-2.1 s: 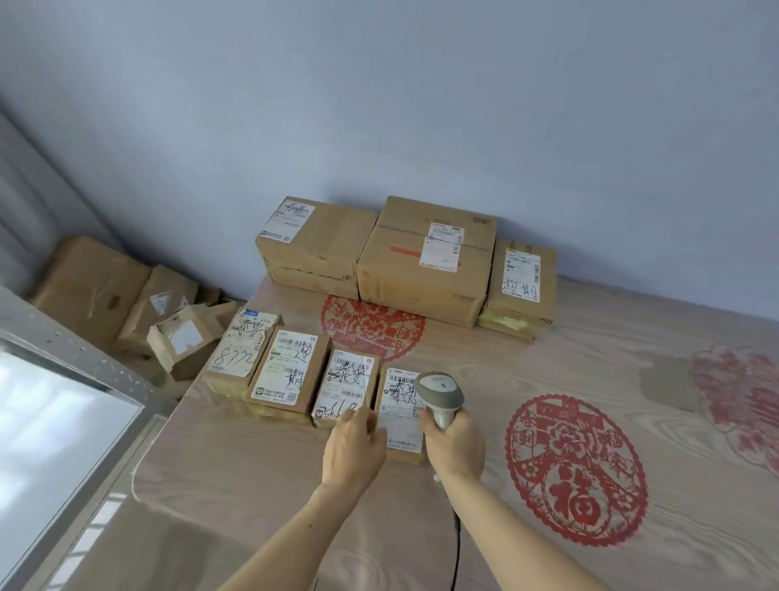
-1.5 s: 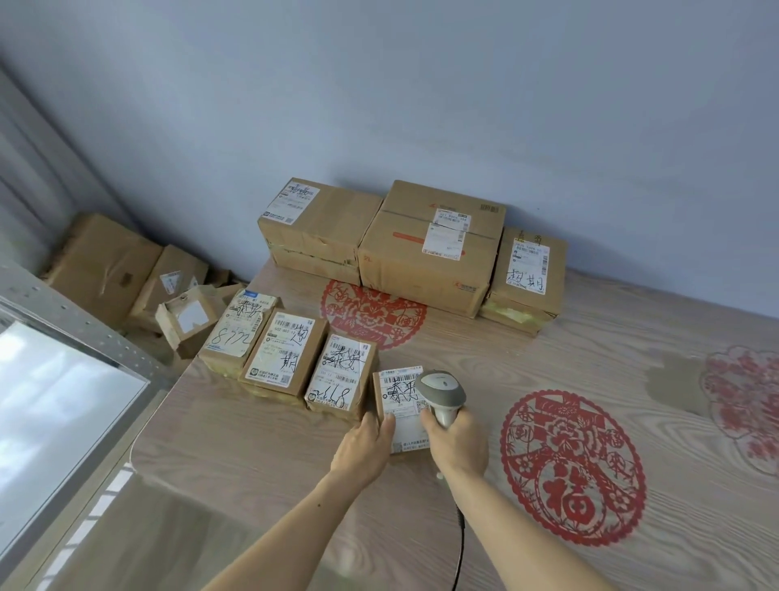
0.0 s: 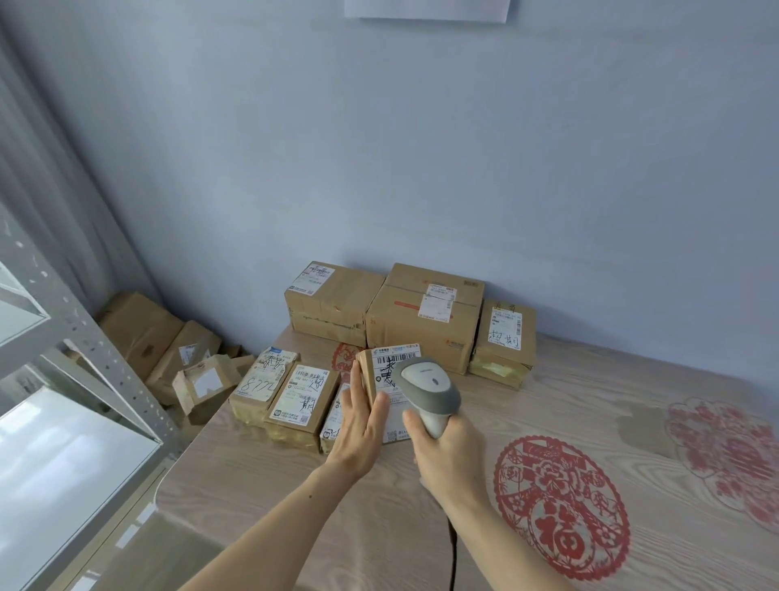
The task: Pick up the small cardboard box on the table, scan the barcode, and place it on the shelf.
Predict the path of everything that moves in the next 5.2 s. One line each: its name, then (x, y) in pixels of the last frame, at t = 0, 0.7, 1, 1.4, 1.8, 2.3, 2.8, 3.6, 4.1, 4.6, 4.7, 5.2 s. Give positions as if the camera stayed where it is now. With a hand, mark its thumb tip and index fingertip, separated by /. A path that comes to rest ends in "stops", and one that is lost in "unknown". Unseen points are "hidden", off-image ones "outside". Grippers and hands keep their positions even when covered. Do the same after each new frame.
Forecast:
grey handheld barcode scanner: (430, 400) (413, 396) (412, 392) (407, 389) (401, 379) (317, 379) outside hidden hidden hidden hidden hidden
small cardboard box with white scribbled label: (389, 392) (380, 391) (378, 390) (372, 386) (359, 378) (256, 404) outside hidden hidden hidden hidden hidden
left hand: (390, 389)/(364, 356) (382, 387)/(361, 352) (382, 385)/(373, 351) (374, 383)/(371, 352) (356, 375)/(329, 342) (245, 407)/(204, 380) outside unknown
right hand: (408, 411)/(417, 422) (392, 411)/(401, 423) (390, 405)/(399, 419) (385, 403)/(395, 416) (381, 394)/(392, 402) (292, 405)/(307, 397) outside unknown

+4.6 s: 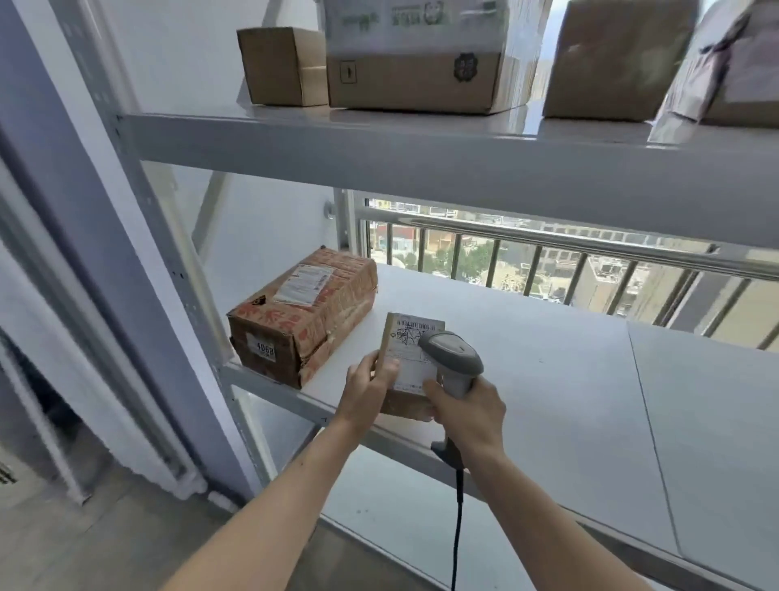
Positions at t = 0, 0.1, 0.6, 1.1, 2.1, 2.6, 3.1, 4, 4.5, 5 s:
grey handheld barcode scanner: (454, 364) (436, 356) (398, 345) (392, 346) (504, 433) outside hidden hidden hidden hidden
small cardboard box with white scribbled label: (409, 363) (392, 355) (358, 349) (353, 348) (352, 354) hidden hidden hidden hidden hidden
left hand: (401, 357)/(397, 357) (387, 350)/(383, 349) (355, 342)/(344, 341) (345, 340)/(342, 350) (433, 433)/(432, 424) outside unknown
right hand: (429, 379)/(440, 383) (411, 368)/(421, 374) (375, 352)/(388, 360) (368, 351)/(383, 360) (476, 424)/(479, 444) outside unknown

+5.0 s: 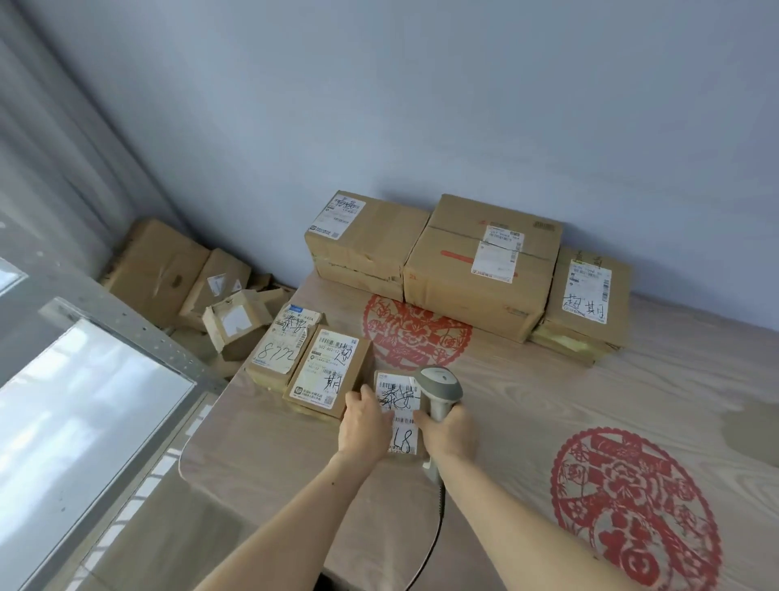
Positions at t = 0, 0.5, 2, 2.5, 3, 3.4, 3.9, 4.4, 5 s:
grey handheld barcode scanner: (438, 392) (449, 393) (225, 469) (181, 461) (198, 453) (202, 454) (122, 461) outside hidden
small taped cardboard box with handwritten number: (398, 413) (402, 416) (192, 440) (164, 428) (171, 427) (174, 429) (50, 482) outside hidden
left hand: (390, 407)/(372, 396) (387, 404)/(372, 399) (120, 458)/(147, 381) (109, 430)/(89, 387) (113, 437)/(104, 384) (121, 434)/(100, 393) outside outside unknown
right hand: (414, 409)/(431, 410) (419, 415)/(436, 414) (205, 495)/(217, 518) (164, 485)/(159, 520) (169, 488)/(181, 498) (174, 492)/(185, 506) (83, 504)/(107, 483) outside unknown

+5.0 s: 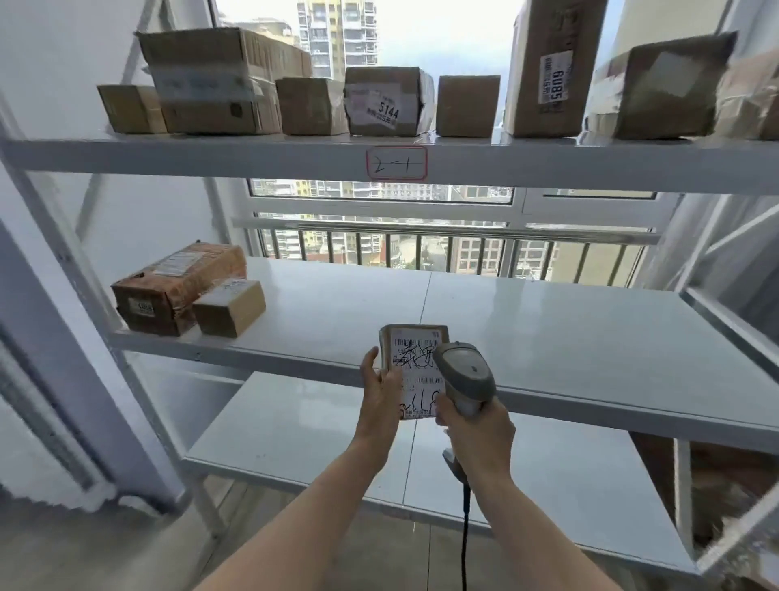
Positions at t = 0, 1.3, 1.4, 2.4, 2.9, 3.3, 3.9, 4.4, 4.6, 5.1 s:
grey handheld barcode scanner: (465, 380) (299, 297) (296, 296) (294, 303) (348, 328) (463, 395) outside hidden outside outside
small taped cardboard box with handwritten number: (414, 372) (279, 312) (276, 311) (273, 310) (275, 311) (275, 311) hidden hidden hidden hidden
left hand: (395, 366)/(384, 348) (268, 304)/(265, 316) (266, 304)/(266, 316) (256, 322)/(243, 327) (315, 344)/(316, 343) (427, 389)/(427, 383) outside outside outside outside
right hand: (440, 401)/(449, 408) (288, 306)/(297, 310) (284, 306)/(293, 310) (276, 306)/(289, 318) (332, 333)/(339, 343) (445, 393)/(445, 408) outside outside outside outside

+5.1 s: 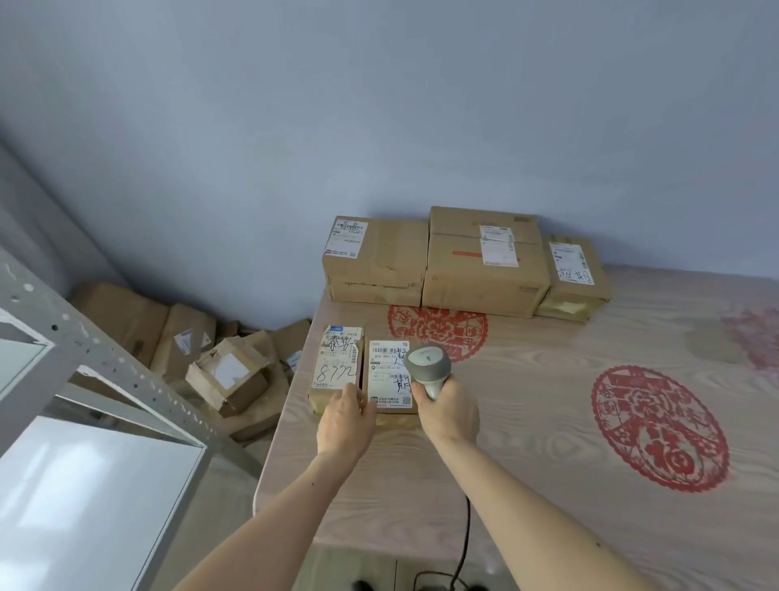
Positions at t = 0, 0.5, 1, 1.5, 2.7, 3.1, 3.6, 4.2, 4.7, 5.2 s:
grey handheld barcode scanner: (428, 370) (446, 377) (456, 380) (474, 373) (475, 344) (479, 347) (485, 348) (460, 355) (300, 472) outside
small brown cardboard box with printed label: (391, 380) (404, 389) (409, 391) (422, 377) (422, 345) (424, 346) (424, 348) (376, 375) (191, 514) outside
left hand: (372, 398)/(361, 400) (393, 402)/(381, 407) (414, 399)/(390, 399) (433, 386)/(411, 392) (441, 354)/(391, 327) (445, 356)/(393, 329) (447, 359)/(393, 330) (399, 403)/(331, 376) outside unknown
right hand: (418, 379)/(430, 390) (432, 388)/(446, 399) (442, 395)/(455, 402) (458, 392)/(472, 398) (459, 362)/(471, 374) (462, 363)/(475, 377) (465, 367)/(478, 379) (441, 380)/(453, 378) (278, 538)/(298, 513) outside

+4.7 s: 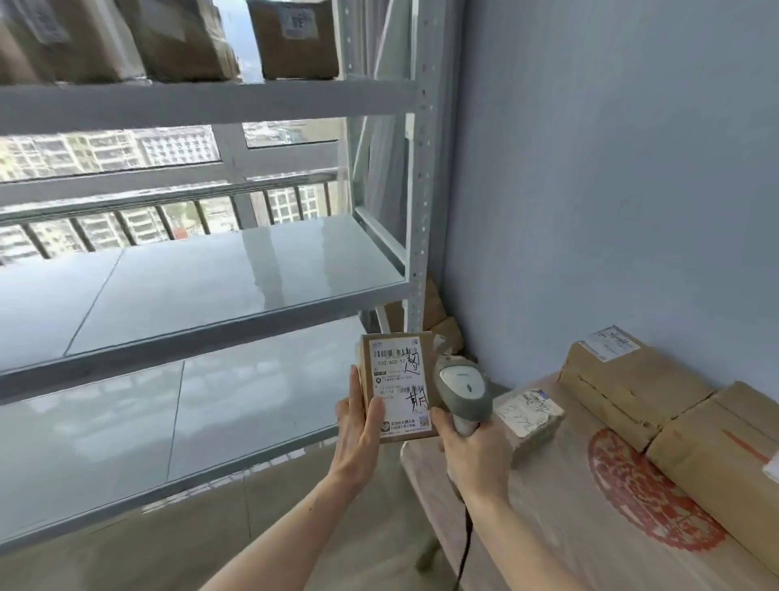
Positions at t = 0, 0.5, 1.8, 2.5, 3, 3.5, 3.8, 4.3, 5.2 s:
grey handheld barcode scanner: (464, 397) (243, 355) outside outside outside outside (26, 308) (206, 352) (648, 508)
small brown cardboard box with printed label: (400, 385) (225, 347) outside (1, 340) outside (1, 338) (1, 338) (1, 338) hidden
left hand: (383, 396)/(355, 359) (150, 354)/(138, 326) outside outside outside outside outside (168, 368)/(165, 371) (541, 446)/(543, 451)
right hand: (433, 410)/(446, 416) (206, 368)/(232, 356) outside outside outside outside (10, 324)/(20, 333) (185, 360)/(198, 369) (610, 498)/(609, 519)

